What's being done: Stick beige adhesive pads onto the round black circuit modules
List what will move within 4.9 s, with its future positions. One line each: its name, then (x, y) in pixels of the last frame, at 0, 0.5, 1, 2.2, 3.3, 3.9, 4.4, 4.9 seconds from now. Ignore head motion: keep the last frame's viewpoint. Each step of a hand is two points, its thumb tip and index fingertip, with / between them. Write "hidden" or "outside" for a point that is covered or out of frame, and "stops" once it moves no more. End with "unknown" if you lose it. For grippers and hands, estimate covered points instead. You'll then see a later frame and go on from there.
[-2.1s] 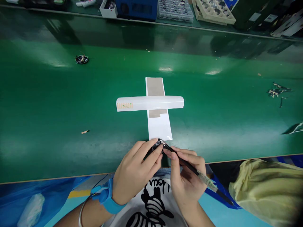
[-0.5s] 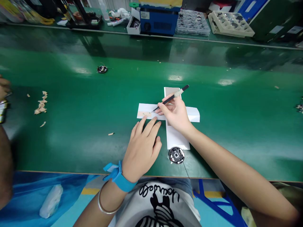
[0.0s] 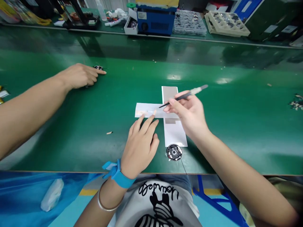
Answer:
black tweezers with taped handle: (183, 96) (217, 159) (217, 160) (217, 161) (248, 144) (228, 135) (220, 136) (219, 136)
round black circuit module: (174, 152) (175, 151) (176, 150) (178, 150) (171, 66) (180, 61) stops
left hand: (155, 134)/(160, 121) (174, 156)/(175, 141) (175, 157)/(175, 152) (173, 156)/(171, 147) (170, 69)/(166, 63) (198, 179)/(186, 181) (187, 159)/(176, 167) (187, 158)/(176, 167)
right hand: (169, 100)/(177, 97) (194, 153)/(202, 154) (193, 153)/(200, 153) (192, 155)/(199, 153) (221, 133)/(228, 134) (218, 132)/(212, 132) (211, 133)/(204, 132) (211, 134)/(203, 133)

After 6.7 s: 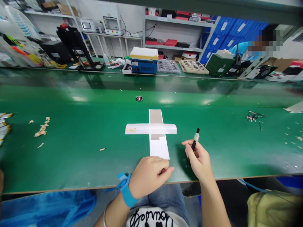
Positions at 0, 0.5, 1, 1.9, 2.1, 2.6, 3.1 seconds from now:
left hand: (171, 168)/(161, 175) (171, 168)/(161, 176) (171, 168)/(161, 176) (171, 168)/(162, 177) (171, 169)/(162, 177) (169, 169)/(167, 172) (165, 167)/(168, 167)

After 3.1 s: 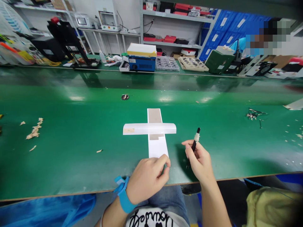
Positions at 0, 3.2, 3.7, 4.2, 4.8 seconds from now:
black tweezers with taped handle: (194, 146) (170, 147) stops
round black circuit module: hidden hidden hidden (227, 135) (156, 164)

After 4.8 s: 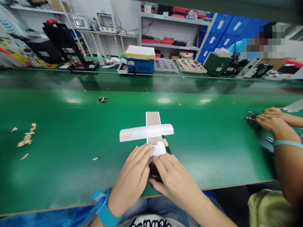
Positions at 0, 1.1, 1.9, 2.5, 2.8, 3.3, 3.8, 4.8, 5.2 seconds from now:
black tweezers with taped handle: (168, 149) (173, 132) (190, 129) (193, 167) (191, 171) (189, 169) (188, 174) (190, 176) (190, 176)
left hand: (146, 163)/(156, 148) (152, 155)/(160, 149) (164, 176)/(160, 161) (156, 173)/(163, 171) (153, 170)/(159, 170) (153, 170)/(158, 170) (153, 170)/(158, 170) (153, 172)/(159, 169) (153, 170)/(159, 168)
right hand: (155, 180)/(150, 163) (163, 135)/(172, 131) (176, 131)/(184, 128) (177, 167)/(181, 163) (173, 171)/(178, 166) (170, 169)/(175, 165) (170, 171)/(172, 167) stops

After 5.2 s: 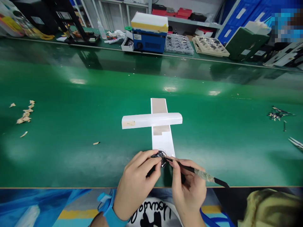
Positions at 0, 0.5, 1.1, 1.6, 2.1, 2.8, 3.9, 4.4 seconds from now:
black tweezers with taped handle: (196, 172) (193, 179) (197, 170) (198, 172) (165, 102) (147, 107) (196, 157) (195, 158)
left hand: (156, 162)/(163, 160) (161, 167)/(164, 161) (159, 168)/(165, 158) (160, 165)/(167, 152) (143, 149)/(147, 132) (141, 145)/(147, 133) (161, 165)/(163, 157) (161, 165)/(166, 159)
right hand: (175, 165)/(178, 161) (173, 168)/(174, 165) (175, 163)/(181, 160) (175, 164)/(182, 162) (152, 107)/(160, 104) (135, 111)/(143, 109) (176, 155)/(183, 155) (176, 156)/(180, 155)

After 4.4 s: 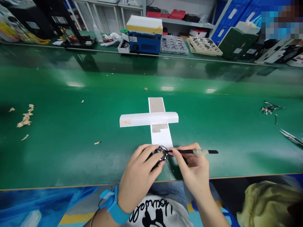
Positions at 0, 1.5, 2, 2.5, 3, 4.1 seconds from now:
black tweezers with taped handle: (192, 151) (192, 153) (193, 153) (193, 153) (211, 154) (170, 112)
round black circuit module: (161, 153) (160, 153) (161, 153) (160, 153) (159, 145) (147, 81)
left hand: (161, 161)/(165, 155) (158, 160)/(158, 150) (158, 159)/(161, 151) (158, 160)/(160, 149) (157, 147)/(155, 137) (176, 124)/(165, 130)
right hand: (174, 151)/(179, 150) (174, 153)/(177, 152) (175, 152)/(178, 151) (175, 152)/(178, 151) (196, 149)/(202, 150) (171, 115)/(167, 115)

